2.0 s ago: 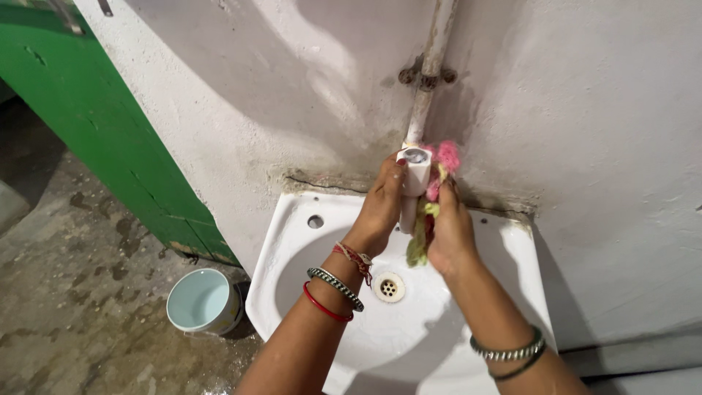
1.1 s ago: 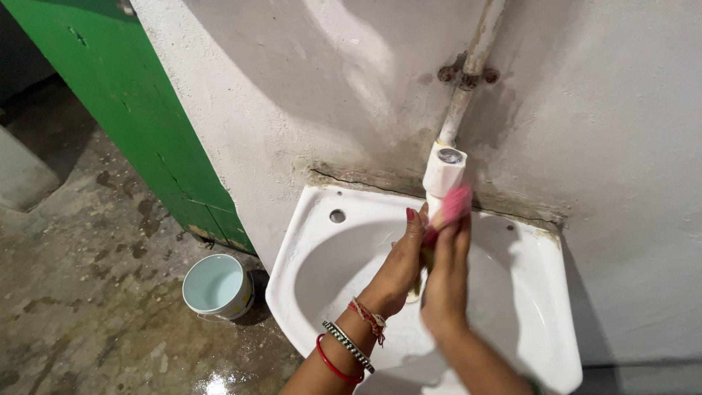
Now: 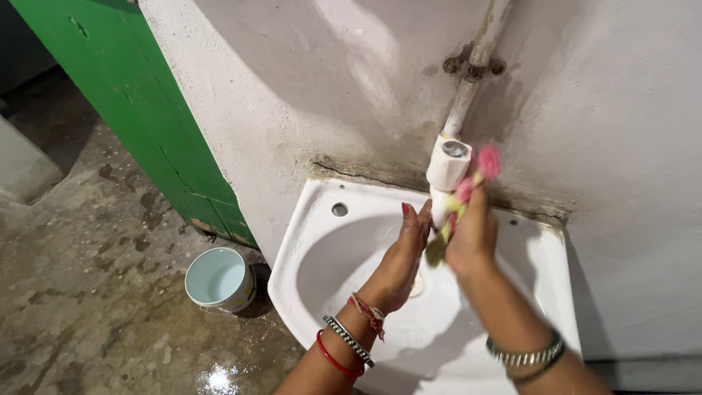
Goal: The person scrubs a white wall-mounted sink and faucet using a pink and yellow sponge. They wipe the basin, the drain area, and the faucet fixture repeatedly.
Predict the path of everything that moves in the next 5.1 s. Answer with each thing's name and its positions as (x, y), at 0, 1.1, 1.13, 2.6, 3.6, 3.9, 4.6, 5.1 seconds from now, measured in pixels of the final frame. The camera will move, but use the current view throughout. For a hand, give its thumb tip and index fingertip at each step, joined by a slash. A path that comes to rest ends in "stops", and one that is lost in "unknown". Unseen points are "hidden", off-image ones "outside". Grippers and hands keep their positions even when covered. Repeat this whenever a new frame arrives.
pink and yellow sponge: (462, 197) (447, 181) (445, 191) (437, 215) (452, 246) (439, 225) (435, 241) (432, 241)
left hand: (404, 209)/(431, 203) (389, 166)/(432, 164) (386, 168)/(432, 167) (391, 203)/(428, 211) (392, 220)/(415, 219) (396, 224)/(402, 212) (399, 217)/(434, 217) (401, 210)/(428, 208)
right hand: (482, 187)/(464, 174) (442, 195)/(454, 159) (438, 196)/(448, 162) (446, 213)/(460, 206) (439, 217)/(427, 205) (420, 223)/(439, 209) (424, 232)/(413, 215) (418, 228)/(417, 212)

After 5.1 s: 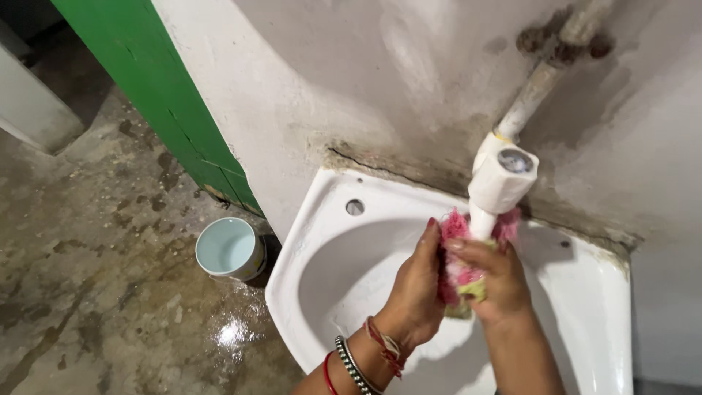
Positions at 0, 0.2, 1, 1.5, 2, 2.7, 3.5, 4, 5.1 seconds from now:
pink and yellow sponge: (465, 261) (460, 258) (482, 257) (472, 254) (470, 253) (468, 282) (469, 276) (466, 237) (494, 181)
left hand: (430, 221)/(464, 220) (419, 223)/(447, 222) (380, 234)/(397, 225) (389, 248)/(415, 243) (412, 263)/(444, 258) (435, 286)/(428, 267) (442, 255)/(446, 237) (405, 241)/(419, 226) (467, 141)/(485, 122)
right hand: (450, 245)/(449, 222) (499, 227)/(472, 205) (525, 223)/(489, 205) (511, 212)/(469, 197) (500, 219)/(462, 201) (492, 271)/(472, 254) (530, 249)/(477, 231) (514, 217)/(471, 191) (523, 275)/(515, 262)

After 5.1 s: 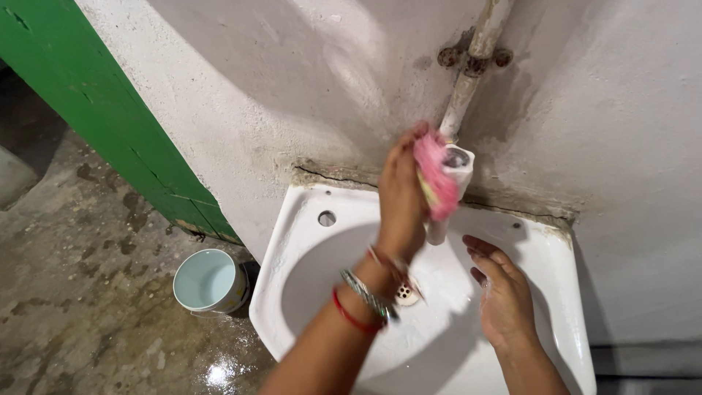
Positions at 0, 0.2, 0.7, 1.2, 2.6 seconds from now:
pink and yellow sponge: (435, 176) (447, 165) (451, 170) (447, 208) (491, 238)
left hand: (407, 144)/(422, 126) (417, 140)/(428, 122) (426, 144)/(431, 132) (424, 186)/(412, 161) (399, 224)/(392, 199)
right hand: (478, 256)/(471, 246) (478, 256)/(470, 247) (507, 197)/(480, 177) (516, 161)/(466, 128) (494, 243)/(516, 219)

